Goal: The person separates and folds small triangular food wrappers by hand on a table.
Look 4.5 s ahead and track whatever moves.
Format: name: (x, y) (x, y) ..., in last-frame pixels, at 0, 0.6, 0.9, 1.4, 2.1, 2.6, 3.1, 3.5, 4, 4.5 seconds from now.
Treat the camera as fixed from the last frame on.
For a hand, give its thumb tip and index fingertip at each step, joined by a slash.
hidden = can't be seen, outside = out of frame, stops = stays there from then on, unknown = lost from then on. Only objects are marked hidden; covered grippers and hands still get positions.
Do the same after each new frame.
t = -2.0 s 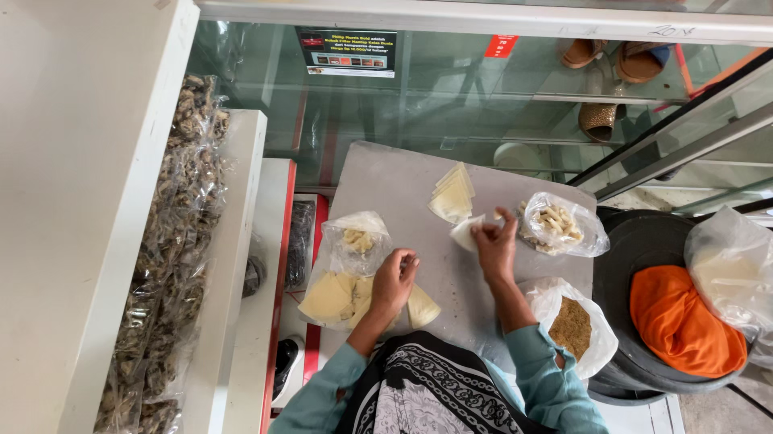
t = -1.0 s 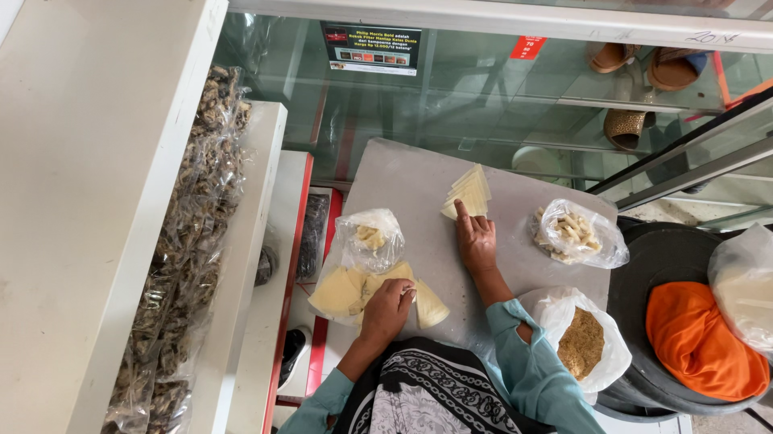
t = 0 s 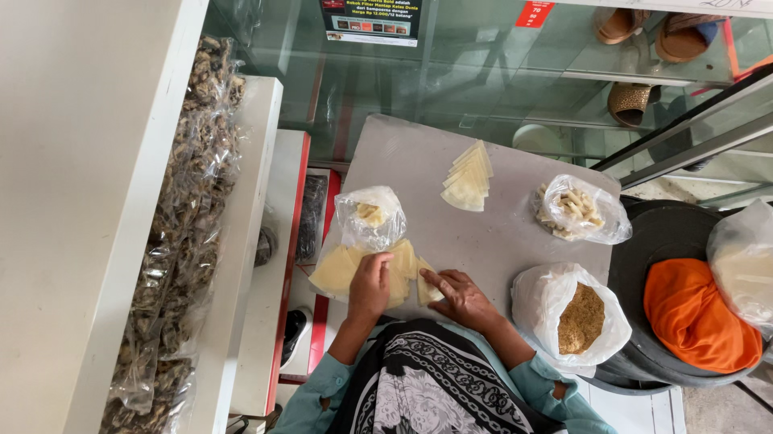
small stack of triangular wrappers: hidden hidden hidden hidden hidden (412, 275) (462, 248) (432, 262) (434, 276) (428, 277)
thick stack of triangular wrappers: (395, 282) (395, 282) (392, 302) (398, 293) (392, 297) (395, 296) (402, 286) (380, 281) stops
left hand: (387, 263)/(389, 254) (376, 292)/(367, 279) (386, 294)/(373, 285) (386, 290)/(378, 279) (384, 275)/(384, 265) (398, 293)/(392, 261) (402, 277)/(401, 267) (405, 262)/(430, 255) (431, 285)/(440, 270) (426, 286)/(434, 278)
right hand: (430, 304)/(424, 268) (438, 294)/(428, 274) (436, 295)/(430, 273) (438, 286)/(457, 264) (412, 295)/(402, 268) (419, 280)/(423, 241) (470, 254)/(493, 220) (448, 279)/(468, 248) (450, 289)/(484, 243) (458, 286)/(484, 248)

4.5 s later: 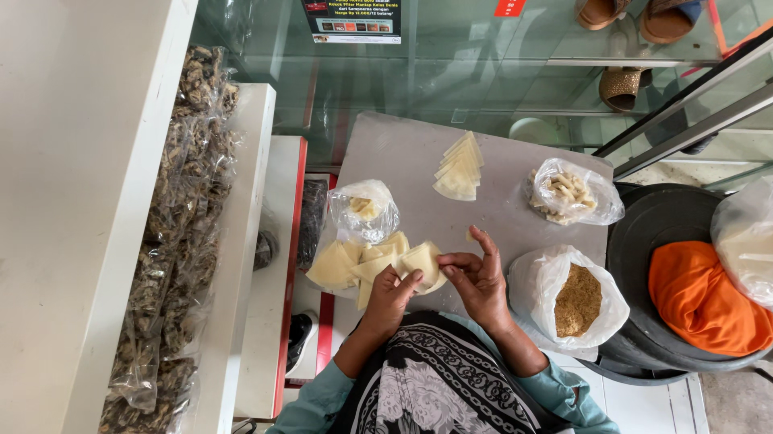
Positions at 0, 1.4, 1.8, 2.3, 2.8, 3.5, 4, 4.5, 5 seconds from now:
small stack of triangular wrappers: (419, 264) (427, 265) (419, 272) (421, 275) (430, 264) (429, 246) (431, 236) (434, 226) (437, 216)
thin triangular wrapper: hidden hidden (442, 261) (471, 219) (456, 186) (452, 190) stops
left hand: (418, 272)/(426, 265) (419, 273)/(422, 292) (421, 276)/(427, 273) (429, 277)/(426, 274) (436, 268)/(433, 258) (431, 255)/(427, 238) (431, 229)/(437, 205) (435, 222)/(447, 201) (440, 213)/(433, 212)
right hand: (450, 271)/(473, 231) (430, 290)/(457, 243) (455, 265)/(470, 233) (474, 222)/(487, 200) (464, 191)/(465, 172) (451, 201)/(448, 178) (454, 202)/(457, 173) (475, 193)/(461, 167) (473, 216)/(474, 199)

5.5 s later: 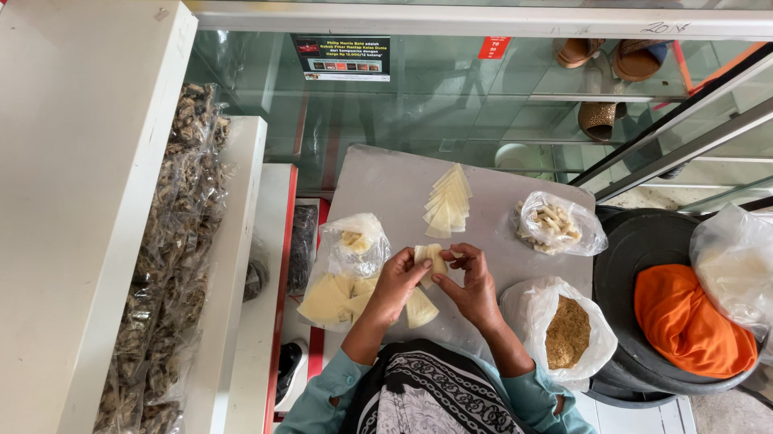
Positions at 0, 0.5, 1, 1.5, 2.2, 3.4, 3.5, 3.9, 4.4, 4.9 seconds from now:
small stack of triangular wrappers: (429, 258) (416, 275) (399, 283) (398, 288) (404, 289) (409, 282) (409, 284) (407, 288) (406, 305) (405, 318)
thin triangular wrapper: hidden (433, 275) (471, 212) (438, 228) (434, 235) stops
left hand: (429, 261)/(433, 258) (423, 279)/(420, 269) (403, 286)/(400, 278) (402, 288)/(400, 282) (408, 288)/(406, 285) (409, 281)/(415, 283) (411, 283)/(417, 286) (413, 287)/(412, 282) (392, 288)/(401, 288) (396, 307)/(407, 299)
right hand: (434, 278)/(454, 247) (445, 275)/(453, 253) (466, 218)/(476, 201) (440, 239)/(440, 218) (440, 246)/(436, 226) (418, 293)/(435, 258) (418, 293)/(434, 258) (425, 286)/(432, 261) (412, 307)/(431, 268) (416, 321)/(438, 268)

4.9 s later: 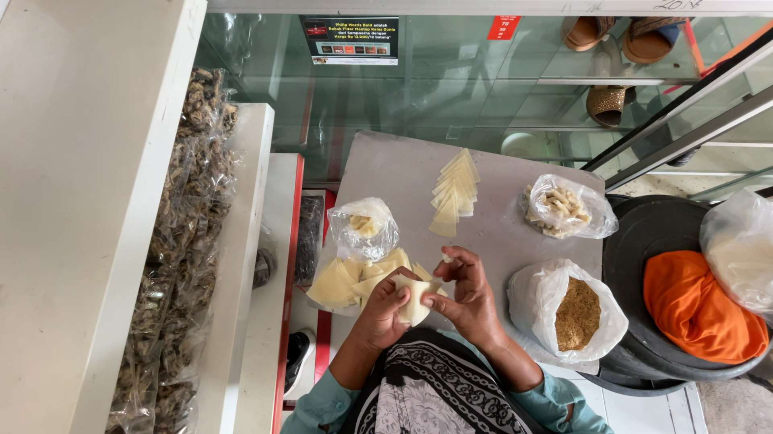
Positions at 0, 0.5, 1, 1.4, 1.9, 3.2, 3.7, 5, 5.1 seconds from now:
small stack of triangular wrappers: (413, 299) (414, 301) (414, 298) (422, 284) (412, 290) (395, 290) (402, 295) (408, 335) (407, 327)
thin triangular wrapper: hidden hidden hidden hidden hidden (450, 260) (442, 248) (440, 304) (443, 299)
left hand: (405, 288)/(415, 281) (406, 295)/(408, 289) (402, 292)/(405, 283) (409, 284)/(419, 279) (420, 294)/(417, 278) (384, 290)/(381, 280) (398, 292)/(398, 286) (392, 328)/(385, 321) (390, 326)/(381, 320)
right hand: (424, 302)/(446, 250) (437, 298)/(443, 258) (455, 283)/(464, 254) (427, 307)/(447, 267) (439, 294)/(450, 262) (461, 256)/(465, 234) (451, 239)/(456, 220) (461, 297)/(469, 275) (464, 304)/(472, 282)

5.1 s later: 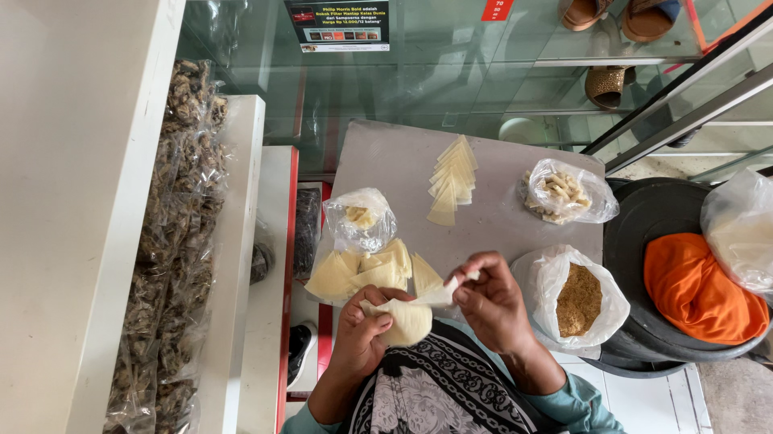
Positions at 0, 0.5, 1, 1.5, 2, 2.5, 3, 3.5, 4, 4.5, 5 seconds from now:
small stack of triangular wrappers: (405, 322) (406, 329) (411, 331) (418, 323) (404, 312) (386, 299) (378, 298) (379, 298) (386, 301) (396, 298) (397, 299)
thin triangular wrapper: (440, 293) (433, 334) (435, 340) (460, 299) (450, 300) (456, 253) (449, 250) (439, 210) stops
left hand: (387, 321)/(378, 315) (384, 334)/(381, 328) (390, 332)/(384, 327) (405, 311)/(400, 305) (394, 296)/(394, 291) (374, 293)/(373, 277) (368, 291)/(370, 272) (368, 290)/(367, 283) (375, 293)/(372, 287) (385, 289)/(386, 284) (387, 290)/(383, 285)
right hand: (461, 298)/(469, 275) (466, 420)/(463, 413) (459, 417)/(457, 413) (485, 290)/(503, 267) (480, 303)/(513, 261) (464, 253)/(475, 218) (460, 241)/(463, 211) (447, 197)/(445, 183) (437, 231)/(428, 213) (439, 230)/(432, 214) (450, 207)/(450, 189)

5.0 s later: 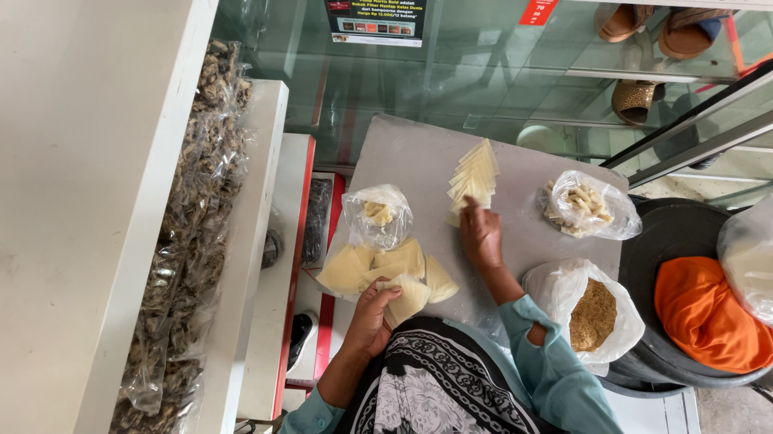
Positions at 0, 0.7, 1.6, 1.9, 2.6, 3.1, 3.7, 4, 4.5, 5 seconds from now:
small stack of triangular wrappers: (406, 299) (404, 301) (407, 298) (407, 296) (415, 288) (397, 289) (415, 315) (408, 318) (411, 316) (398, 310)
thin triangular wrapper: hidden hidden hidden hidden hidden (449, 260) (428, 287) (431, 295) (437, 285) (450, 216)
left hand: (396, 290)/(393, 284) (396, 292)/(393, 287) (397, 291)/(395, 284) (398, 287)/(397, 282) (414, 282)/(418, 283) (391, 286)/(395, 270) (417, 293)/(424, 295) (414, 291)/(418, 297) (415, 295)/(421, 292) (402, 301)/(407, 297)
right hand: (465, 210)/(468, 193) (462, 221)/(455, 199) (457, 226)/(452, 206) (459, 223)/(459, 202) (433, 279)/(439, 248) (462, 260)/(465, 235) (439, 285)/(439, 255) (446, 301)/(441, 283) (452, 275)/(453, 245) (464, 207)/(457, 188)

